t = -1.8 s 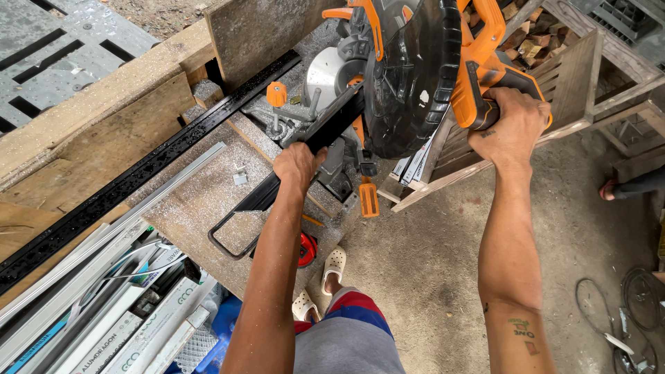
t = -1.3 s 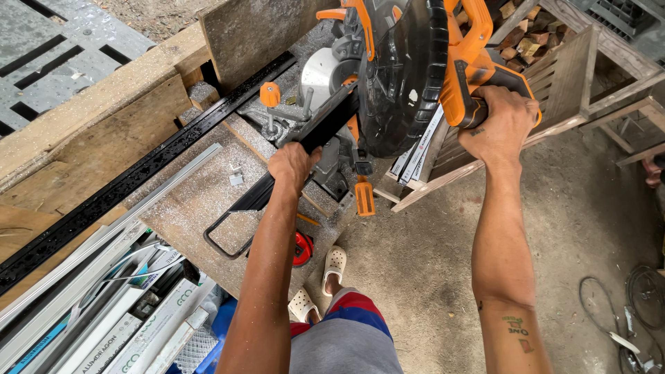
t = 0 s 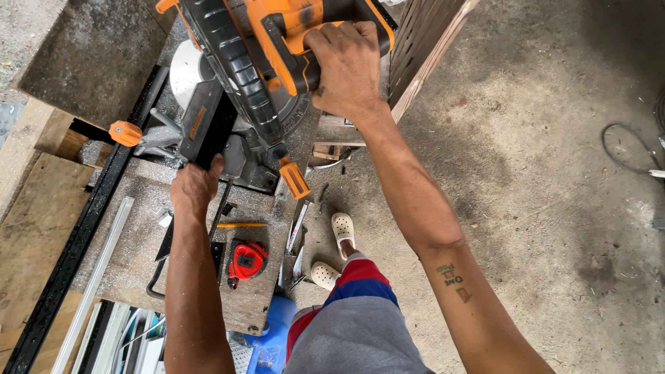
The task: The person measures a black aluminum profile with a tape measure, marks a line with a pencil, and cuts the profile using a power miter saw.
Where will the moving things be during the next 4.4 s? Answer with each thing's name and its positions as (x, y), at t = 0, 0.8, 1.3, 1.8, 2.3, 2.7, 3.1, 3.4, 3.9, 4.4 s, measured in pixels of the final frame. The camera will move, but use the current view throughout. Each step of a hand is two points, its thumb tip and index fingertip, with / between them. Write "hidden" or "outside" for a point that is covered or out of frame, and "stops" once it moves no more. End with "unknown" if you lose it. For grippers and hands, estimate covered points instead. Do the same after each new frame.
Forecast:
short black aluminum profile: (211, 149) (211, 147) (249, 210) (343, 218) (465, 185) (510, 171) (581, 157) (655, 122) (663, 75) outside
orange and gray miter saw: (255, 68) (258, 60) (262, 17) hidden hidden hidden hidden hidden hidden hidden
left hand: (220, 156)/(204, 187) (222, 155)/(206, 176) (253, 257)/(231, 279) (352, 256)/(320, 261) (418, 215)/(398, 210) (461, 187)/(448, 178) (533, 150)/(516, 142) (617, 111)/(584, 110) (647, 66)/(628, 59) outside
right hand: (319, 75)/(315, 50) (319, 84)/(317, 61) outside unknown

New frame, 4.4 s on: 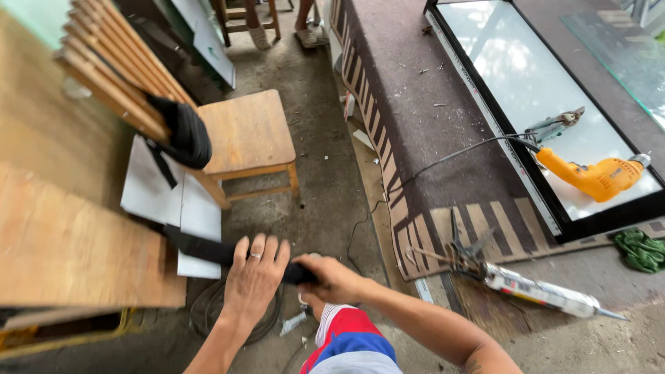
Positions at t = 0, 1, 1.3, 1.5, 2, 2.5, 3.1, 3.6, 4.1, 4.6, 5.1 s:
short black aluminum profile: (231, 255) (478, 91) (493, 90) (501, 93) (518, 84) (524, 90) (525, 85) (528, 83) stops
left hand: (276, 262)/(283, 244) (376, 143)/(377, 141) (378, 143)/(380, 141) (378, 147)/(380, 146) (380, 138)/(382, 137) stops
right hand: (301, 291)/(290, 265) (455, 108)/(461, 105) (468, 106)/(474, 104) (471, 107)/(477, 106) (488, 95)/(494, 95) (497, 95)/(504, 96) (496, 93)/(502, 93) stops

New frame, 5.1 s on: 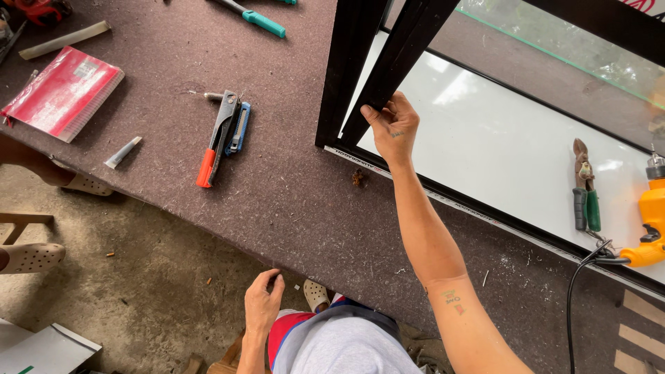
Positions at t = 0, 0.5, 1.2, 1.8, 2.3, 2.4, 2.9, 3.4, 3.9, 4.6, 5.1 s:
short black aluminum profile: (396, 62) (395, 58) (390, 47) (382, 31) (389, 16) (386, 22) (388, 9) (378, 8) (376, 2) (387, 6) (391, 16)
left hand: (281, 276)/(276, 269) (279, 277)/(275, 269) (275, 266)/(271, 258) (269, 259)/(266, 253) (266, 251)/(263, 244) unknown
right hand: (362, 105)/(369, 98) (359, 105)/(366, 98) (357, 92)/(364, 84) (351, 81)/(357, 73) (354, 69)/(361, 60) (354, 69)/(362, 60) (354, 59)/(361, 49) (347, 57)/(353, 47) (343, 55)/(350, 44) (353, 56)/(361, 45) (357, 64)/(364, 56)

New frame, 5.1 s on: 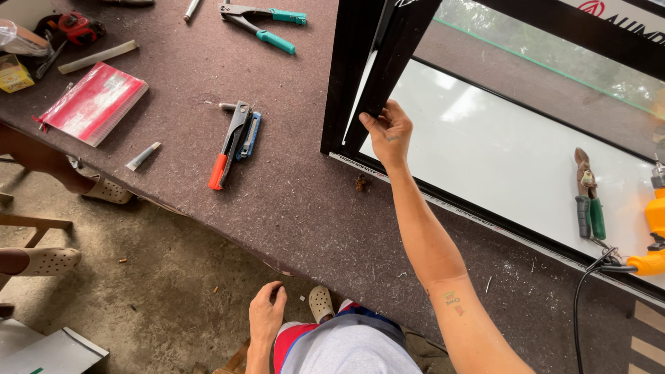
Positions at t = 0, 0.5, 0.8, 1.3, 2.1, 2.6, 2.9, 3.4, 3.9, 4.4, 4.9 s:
short black aluminum profile: (387, 73) (421, 102) (501, 171) (542, 340) outside outside outside outside outside outside outside
left hand: (282, 287)/(278, 280) (277, 296)/(274, 289) (288, 319)/(287, 309) (382, 365)/(388, 333) outside outside/(515, 373) outside outside outside outside outside
right hand: (361, 113)/(367, 105) (374, 132)/(382, 125) (430, 188)/(444, 178) (483, 348)/(498, 335) outside outside outside outside outside outside outside

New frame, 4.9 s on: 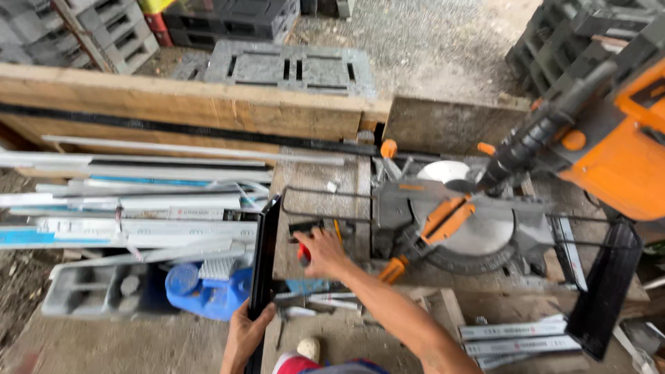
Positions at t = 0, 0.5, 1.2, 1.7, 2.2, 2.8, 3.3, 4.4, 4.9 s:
short black aluminum profile: (262, 278) (318, 209) (257, 161) (304, 201) (300, 198) (297, 195) (297, 192) (294, 189) (272, 164)
red tape measure: (304, 252) (337, 248) (386, 348) (357, 302) (351, 303) (350, 292) (343, 291) (338, 291) (365, 291)
left hand: (273, 305)/(271, 297) (323, 242)/(325, 233) (285, 180)/(284, 176) (303, 204)/(325, 206) (305, 202)/(324, 206) (304, 200)/(318, 207) (302, 196)/(319, 202) (298, 193)/(318, 201) (276, 165)/(298, 171)
right hand: (306, 268)/(297, 230) (342, 264)/(348, 237) (381, 336)/(377, 316) (361, 293)/(351, 280) (354, 293)/(346, 278) (351, 286)/(344, 271) (343, 286)/(340, 270) (337, 288)/(342, 269) (361, 288)/(355, 273)

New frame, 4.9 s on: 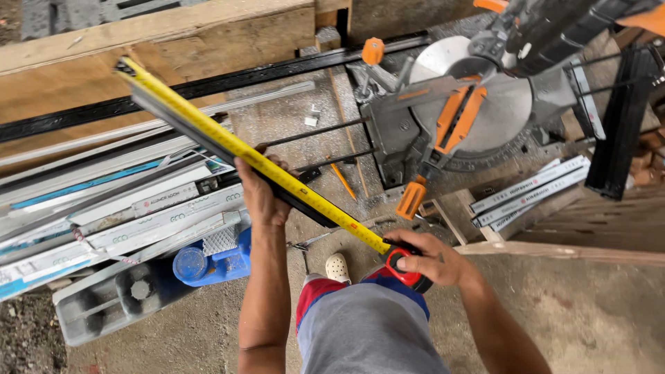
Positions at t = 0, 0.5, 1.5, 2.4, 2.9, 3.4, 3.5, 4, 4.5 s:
short black aluminum profile: (231, 158) (207, 163) (197, 173) (238, 205) (283, 189) (286, 236) (283, 232) (267, 237) (281, 231)
red tape measure: (407, 266) (422, 264) (421, 260) (395, 254) (374, 237) (322, 231) (311, 231) (293, 237) (295, 253)
left hand: (238, 160)/(266, 149) (215, 170)/(246, 152) (207, 179)/(237, 161) (245, 212)/(246, 209) (283, 199)/(268, 188) (318, 247)/(288, 231) (322, 248)/(293, 232) (308, 254)/(278, 236) (304, 267)/(270, 241)
right hand: (402, 266)/(384, 242) (421, 259)/(390, 237) (418, 256)/(386, 242) (404, 249)/(373, 229) (374, 224)/(357, 211) (317, 215)/(309, 205) (305, 214)/(298, 201) (288, 219)/(277, 212) (322, 219)/(321, 207)

